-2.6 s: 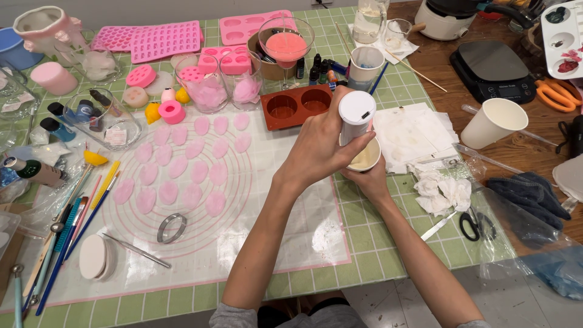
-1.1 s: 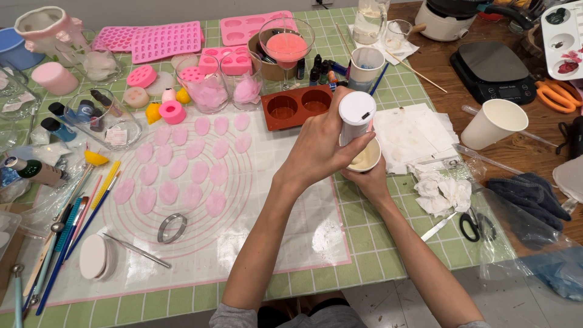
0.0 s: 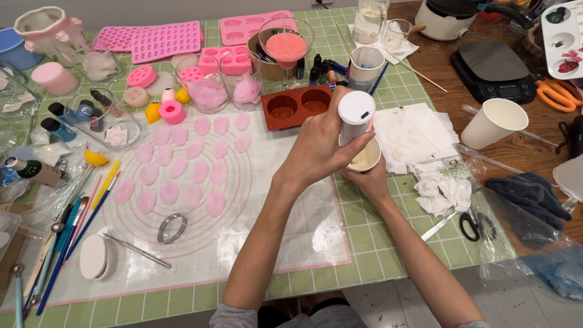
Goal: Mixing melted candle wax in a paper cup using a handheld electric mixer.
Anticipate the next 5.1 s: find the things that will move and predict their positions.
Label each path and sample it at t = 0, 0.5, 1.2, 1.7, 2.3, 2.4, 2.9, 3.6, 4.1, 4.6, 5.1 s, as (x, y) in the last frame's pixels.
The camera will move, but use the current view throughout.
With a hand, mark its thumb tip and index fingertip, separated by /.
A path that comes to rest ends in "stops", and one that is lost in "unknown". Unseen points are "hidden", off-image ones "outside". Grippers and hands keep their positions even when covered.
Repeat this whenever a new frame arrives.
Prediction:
white handheld electric mixer: (355, 117) (355, 116) (356, 116) (355, 117) (355, 117) (355, 117) (355, 118) (356, 117) (356, 120) (360, 127) (367, 136)
left hand: (374, 134)/(355, 97) (373, 133)/(357, 96) (374, 132)/(358, 97) (373, 134)/(357, 96) (374, 131)/(356, 98) (374, 131)/(354, 98) (373, 132)/(357, 98) (374, 131)/(357, 97) (373, 138)/(356, 95) (376, 145)/(363, 112) (379, 151)/(376, 107)

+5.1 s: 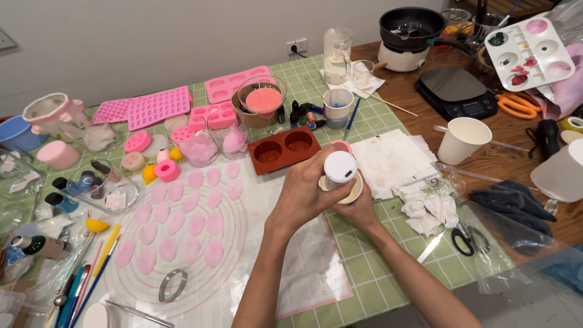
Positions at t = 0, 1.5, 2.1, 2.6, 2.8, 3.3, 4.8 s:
white handheld electric mixer: (339, 171) (332, 162) (332, 163) (334, 163) stops

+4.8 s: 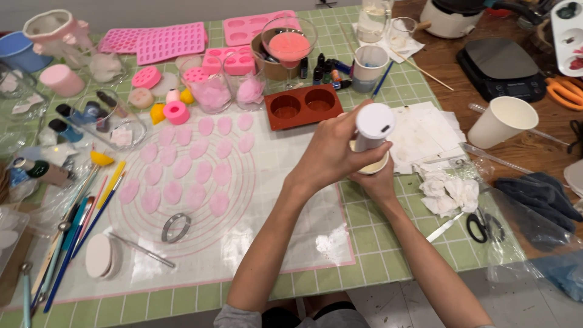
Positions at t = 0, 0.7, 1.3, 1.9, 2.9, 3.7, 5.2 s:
white handheld electric mixer: (373, 127) (420, 114) (414, 122) (412, 120) (412, 121) (406, 118) (401, 114)
paper cup of melted wax: (370, 161) (417, 151) (425, 145) (422, 147) (421, 147) (419, 146) (416, 148)
left hand: (389, 149)/(377, 101) (432, 142)/(421, 83) (435, 141)/(418, 94) (433, 137)/(419, 100) (432, 136)/(419, 105) (428, 137)/(413, 94) (424, 135)/(404, 87)
right hand: (348, 173)/(364, 141) (387, 153)/(408, 127) (394, 152)/(427, 124) (391, 154)/(421, 126) (388, 156)/(420, 126) stops

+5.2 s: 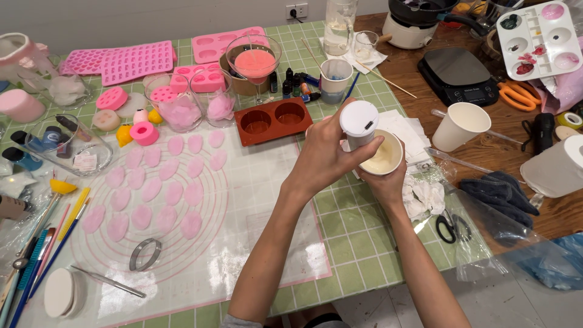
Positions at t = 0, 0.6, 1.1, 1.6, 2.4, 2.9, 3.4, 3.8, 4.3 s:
white handheld electric mixer: (359, 124) (357, 126) (345, 120) (347, 120) (365, 131) (363, 128) (375, 135) (369, 130) (367, 125)
paper cup of melted wax: (381, 155) (383, 154) (376, 139) (371, 147) (376, 155) (380, 151) (375, 155) stops
left hand: (381, 143)/(360, 97) (380, 144)/(360, 98) (369, 135)/(349, 99) (368, 133)/(348, 98) (387, 142)/(371, 117) (382, 143)/(365, 109) (391, 151)/(378, 110) (388, 144)/(376, 113) (392, 147)/(370, 109)
right hand: (356, 167)/(381, 137) (357, 166)/(381, 137) (350, 155)/(373, 119) (347, 162)/(368, 127) (347, 163)/(369, 133) (351, 161)/(376, 129) (357, 156)/(369, 134) (349, 163)/(371, 133) (348, 166)/(365, 136)

